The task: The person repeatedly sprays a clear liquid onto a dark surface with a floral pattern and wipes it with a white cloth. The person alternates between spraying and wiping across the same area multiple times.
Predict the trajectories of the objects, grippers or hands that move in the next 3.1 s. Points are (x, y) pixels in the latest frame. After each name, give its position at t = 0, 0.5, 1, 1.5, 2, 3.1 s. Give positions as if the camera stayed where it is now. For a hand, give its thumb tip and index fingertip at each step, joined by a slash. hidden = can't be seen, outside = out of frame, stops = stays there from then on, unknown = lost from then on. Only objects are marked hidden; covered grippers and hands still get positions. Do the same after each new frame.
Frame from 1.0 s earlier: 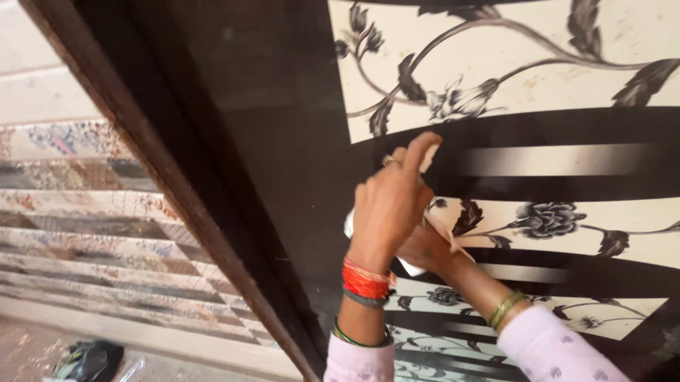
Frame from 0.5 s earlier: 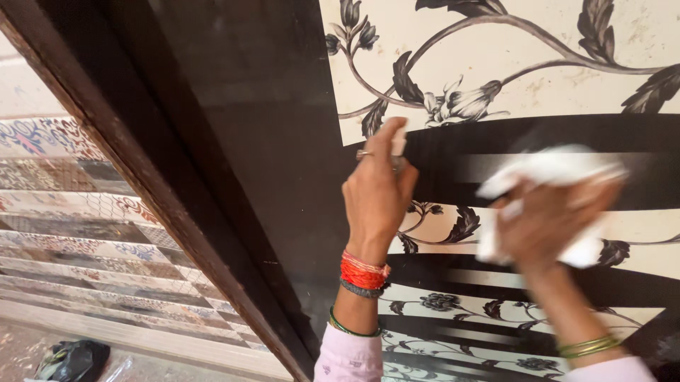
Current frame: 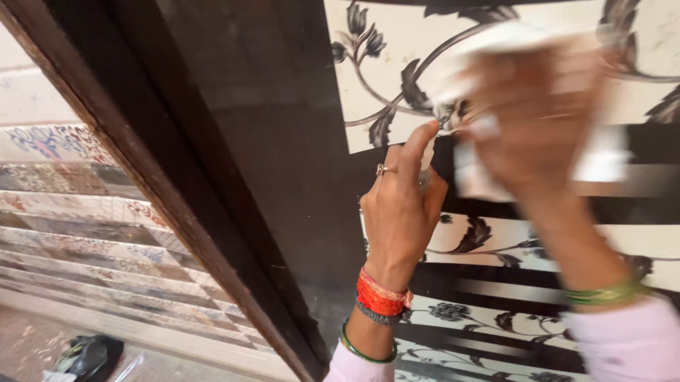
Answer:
small clear spray bottle: (426, 166) (424, 162) (439, 161) (488, 181) (550, 193) (451, 155)
white cloth: (537, 115) (417, 239) (636, 181) (665, 88) (446, 227) (532, 220)
left hand: (428, 171)/(428, 125) (431, 164)/(418, 121) (454, 157)/(438, 117) (499, 182)/(497, 134) (550, 205)/(577, 155) (455, 169)/(456, 111)
right hand: (476, 126)/(506, 85) (404, 231)/(412, 194) (570, 171)/(622, 142) (574, 104)/(619, 52) (481, 236)/(500, 197) (489, 237)/(477, 212)

